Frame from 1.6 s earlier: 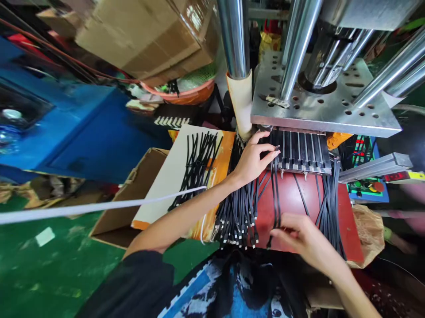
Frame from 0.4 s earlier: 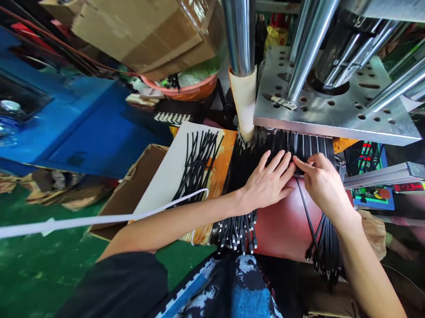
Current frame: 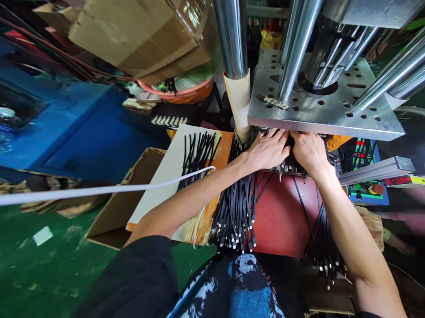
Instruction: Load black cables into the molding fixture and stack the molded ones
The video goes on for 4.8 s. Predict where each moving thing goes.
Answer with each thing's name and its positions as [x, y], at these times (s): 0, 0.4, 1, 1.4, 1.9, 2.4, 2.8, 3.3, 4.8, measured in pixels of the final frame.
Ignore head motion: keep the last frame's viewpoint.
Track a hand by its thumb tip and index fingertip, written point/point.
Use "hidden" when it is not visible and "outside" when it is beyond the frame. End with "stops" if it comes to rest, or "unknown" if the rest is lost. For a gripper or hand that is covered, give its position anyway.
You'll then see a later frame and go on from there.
pair of black cables: [303, 206] [303, 206] [305, 202] [293, 207] [268, 209] [285, 219] [290, 227] [291, 229] [307, 158]
left hand: [289, 148]/[290, 134] [287, 135]/[286, 133] [246, 198]/[241, 201] [248, 198]/[242, 204] [273, 219]/[267, 231] [278, 247]/[268, 257] [297, 212]/[296, 206] [304, 219]/[295, 222] [299, 174]/[302, 167]
right hand: [296, 137]/[288, 132] [298, 133]/[291, 126] [308, 222]/[307, 228] [298, 228]/[298, 236] [267, 234]/[268, 246] [279, 223]/[274, 226] [280, 233]/[275, 232] [287, 224]/[286, 234] [302, 143]/[301, 143]

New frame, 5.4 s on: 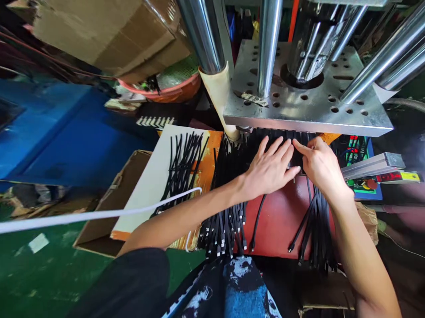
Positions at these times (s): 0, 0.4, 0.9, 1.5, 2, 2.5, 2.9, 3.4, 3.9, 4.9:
pair of black cables: hidden hidden hidden [286, 211] [294, 217] [297, 235] [291, 242] [288, 238] [284, 206] [314, 154]
left hand: [297, 168]/[295, 147] [295, 139]/[293, 133] [279, 202]/[271, 201] [285, 231]/[284, 225] [297, 244]/[288, 251] [278, 274]/[273, 280] [299, 233]/[299, 237] [307, 239]/[294, 232] [300, 169]/[292, 174] [303, 185]/[310, 168]
right hand: [306, 153]/[294, 141] [303, 132]/[296, 127] [320, 204]/[324, 204] [327, 224]/[332, 217] [289, 257]/[296, 267] [290, 236]/[285, 237] [284, 242]/[277, 242] [284, 240]/[284, 253] [275, 244]/[277, 257] [306, 144]/[307, 140]

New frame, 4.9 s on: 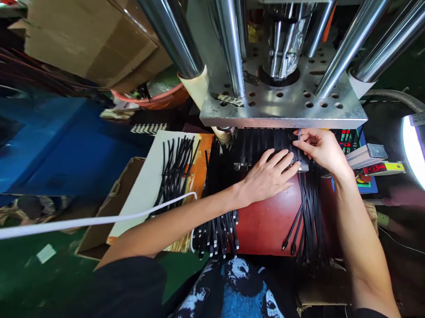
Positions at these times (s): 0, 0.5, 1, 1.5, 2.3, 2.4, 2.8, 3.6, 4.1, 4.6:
left hand: [290, 181]/[297, 164] [299, 158]/[296, 137] [294, 128]/[293, 127] [224, 264]/[230, 259] [224, 245]/[223, 250] [224, 245]/[224, 249] [217, 271]/[222, 255] [261, 202]/[270, 183] [274, 175]/[278, 157] [278, 175]/[283, 158]
right hand: [291, 140]/[293, 136] [307, 150]/[295, 132] [300, 116]/[295, 119] [331, 259]/[327, 246] [307, 250]/[309, 246] [307, 250]/[308, 248] [322, 259]/[323, 256] [335, 213]/[335, 206] [334, 212]/[330, 207] [334, 212]/[330, 207]

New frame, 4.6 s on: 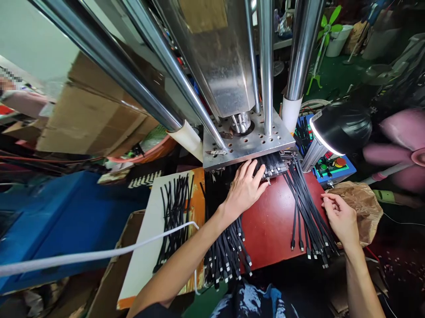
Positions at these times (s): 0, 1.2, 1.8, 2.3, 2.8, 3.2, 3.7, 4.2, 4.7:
small bunch of black cables: hidden [241, 219] [241, 219] [242, 220] [244, 212] [255, 210] [247, 215] [239, 228] [254, 219]
left hand: [266, 182]/[265, 166] [207, 260]/[211, 253] [204, 259]/[209, 253] [205, 261]/[210, 255] stops
right hand: [325, 199]/[322, 196] [306, 212]/[311, 213] [302, 202]/[312, 203] [242, 220]/[248, 219] [242, 215]/[250, 216] [255, 215]/[259, 214] [245, 227]/[252, 229] [244, 252]/[250, 254] [257, 219]/[261, 214]

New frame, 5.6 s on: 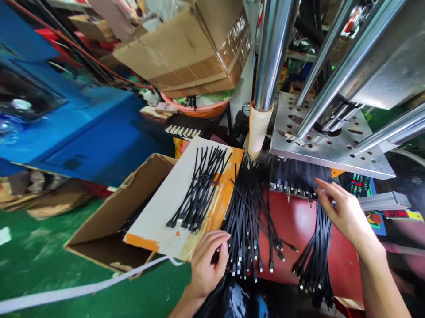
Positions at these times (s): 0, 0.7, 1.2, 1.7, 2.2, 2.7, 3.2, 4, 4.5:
bunch of molded black cables: [299, 177] [303, 177] [300, 272] [297, 296] outside [226, 213] [206, 181] stops
pair of black cables: hidden hidden hidden hidden hidden hidden hidden [281, 237] [301, 244]
left hand: [222, 242]/[230, 240] [236, 254]/[247, 248] outside/[336, 311] outside outside [197, 266]/[213, 252] [181, 252]/[175, 227] [292, 261]/[297, 267] [310, 255]/[310, 257]
right hand: [319, 193]/[314, 180] [329, 186]/[325, 182] [345, 254]/[343, 262] unknown

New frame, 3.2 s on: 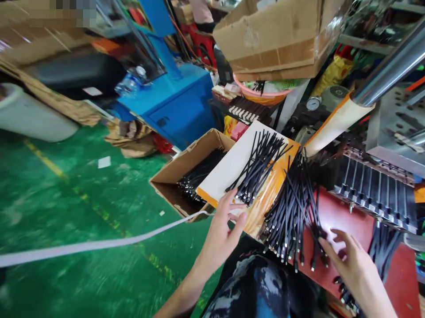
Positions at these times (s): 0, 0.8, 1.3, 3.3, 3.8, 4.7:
pair of black cables: hidden [335, 240] [374, 259] [354, 174] [353, 171] [351, 170]
left hand: [246, 214]/[240, 191] [356, 266]/[350, 274] [379, 269]/[365, 271] [350, 160]/[352, 153] [334, 193]/[342, 188] [335, 198]/[346, 188]
right hand: [319, 235]/[326, 229] [364, 269]/[363, 280] [376, 293]/[367, 305] [365, 179]/[363, 191] [355, 165]/[361, 174] [354, 164]/[355, 169]

